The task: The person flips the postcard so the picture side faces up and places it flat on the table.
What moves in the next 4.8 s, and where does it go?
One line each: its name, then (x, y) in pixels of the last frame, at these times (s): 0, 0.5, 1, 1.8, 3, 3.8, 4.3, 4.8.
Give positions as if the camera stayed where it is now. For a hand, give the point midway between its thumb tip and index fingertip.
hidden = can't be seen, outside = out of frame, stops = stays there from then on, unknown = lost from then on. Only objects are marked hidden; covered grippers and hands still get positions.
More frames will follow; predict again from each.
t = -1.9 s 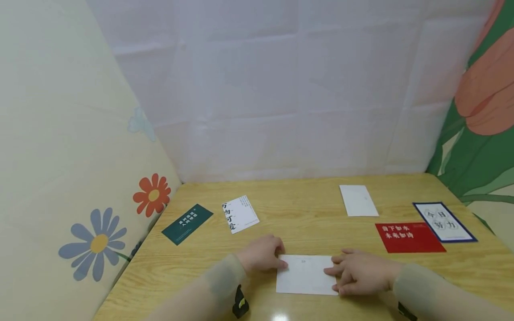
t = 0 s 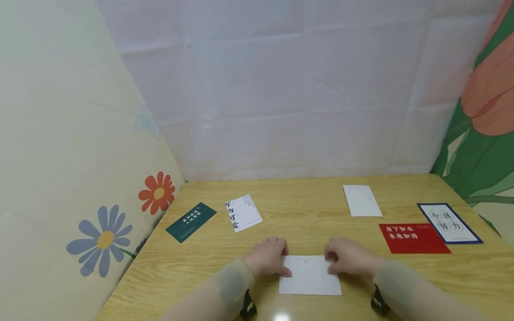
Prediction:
dark green postcard with four large white characters and a white back: (310, 276) (310, 275) (310, 275) (310, 273) (309, 267) (307, 250) stops
left hand: (273, 263) (273, 263) (272, 263) (272, 259) (269, 249) (269, 238) (269, 239) (268, 246)
right hand: (308, 264) (307, 262) (308, 261) (308, 258) (308, 248) (309, 239) (309, 239) (311, 246)

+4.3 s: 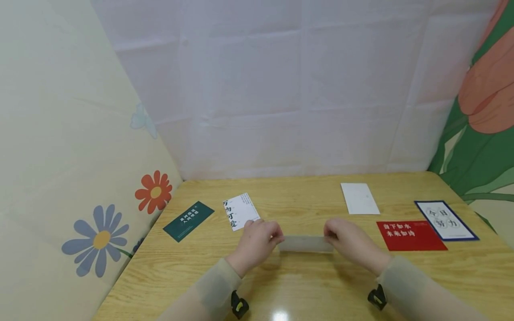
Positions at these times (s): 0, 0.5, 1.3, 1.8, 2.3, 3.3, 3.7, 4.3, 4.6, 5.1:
dark green postcard with four large white characters and a white back: (306, 244) (305, 246) (304, 250) (305, 253) stops
left hand: (267, 237) (266, 245) (267, 258) (267, 263) (267, 267) (264, 261) (267, 257) (270, 254) stops
right hand: (307, 238) (309, 245) (310, 260) (311, 268) (311, 273) (306, 286) (296, 293) (283, 299) stops

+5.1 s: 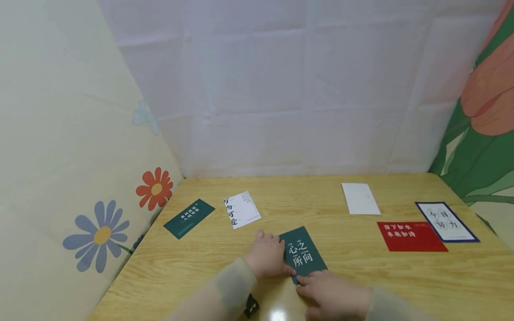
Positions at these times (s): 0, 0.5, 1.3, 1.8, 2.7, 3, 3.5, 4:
dark green postcard with four large white characters and a white back: (303, 255) (302, 254) (303, 254) (303, 255) (296, 239) (292, 230) (288, 216) (286, 207)
blue postcard with white characters and a white back: (361, 199) (361, 199) (361, 199) (358, 201) (351, 210) (350, 214) (348, 219) (346, 227)
left hand: (273, 255) (274, 257) (274, 257) (277, 257) (278, 246) (274, 237) (271, 222) (269, 214)
right hand: (281, 301) (300, 271) (325, 212) (325, 218) (321, 233) (320, 236) (319, 245) (321, 259)

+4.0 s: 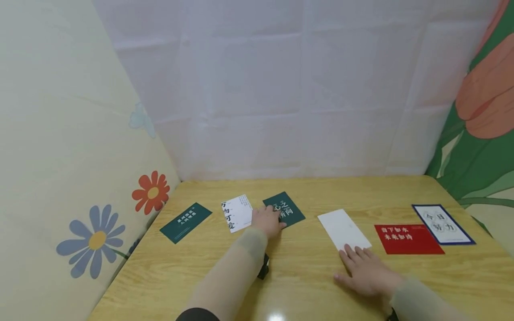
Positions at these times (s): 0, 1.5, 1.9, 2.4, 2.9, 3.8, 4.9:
blue postcard with white characters and a white back: (344, 230) (310, 259) (306, 264) (303, 268) stops
left hand: (267, 217) (273, 241) (271, 249) (266, 255) stops
right hand: (318, 263) (312, 288) (311, 289) (310, 287) (306, 271) (303, 255) (303, 254)

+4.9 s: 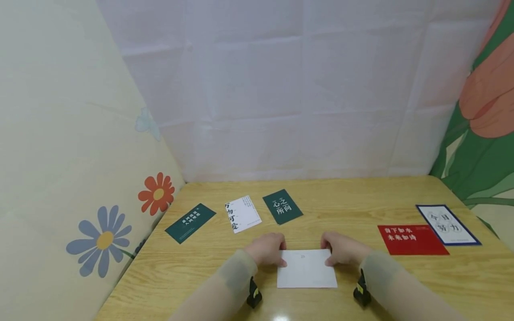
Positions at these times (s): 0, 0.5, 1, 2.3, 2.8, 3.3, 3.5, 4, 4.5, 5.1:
blue postcard with white characters and a white back: (307, 268) (307, 268) (307, 268) (307, 241) (307, 243) (308, 248) (308, 250) (308, 254) stops
left hand: (270, 256) (269, 257) (269, 252) (270, 232) (270, 241) (271, 254) (271, 258) (272, 265) (273, 269) (273, 261)
right hand: (306, 254) (306, 255) (306, 251) (310, 232) (313, 242) (315, 256) (315, 261) (315, 269) (316, 272) (311, 268)

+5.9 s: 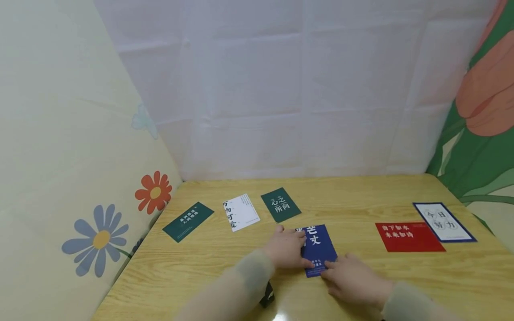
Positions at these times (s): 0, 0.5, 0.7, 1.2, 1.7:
blue postcard with white characters and a white back: (317, 250) (320, 249) (320, 249) (327, 234) (334, 216)
left hand: (293, 250) (296, 270) (296, 281) (303, 265) (308, 241)
right hand: (306, 282) (306, 282) (305, 281) (312, 264) (317, 243)

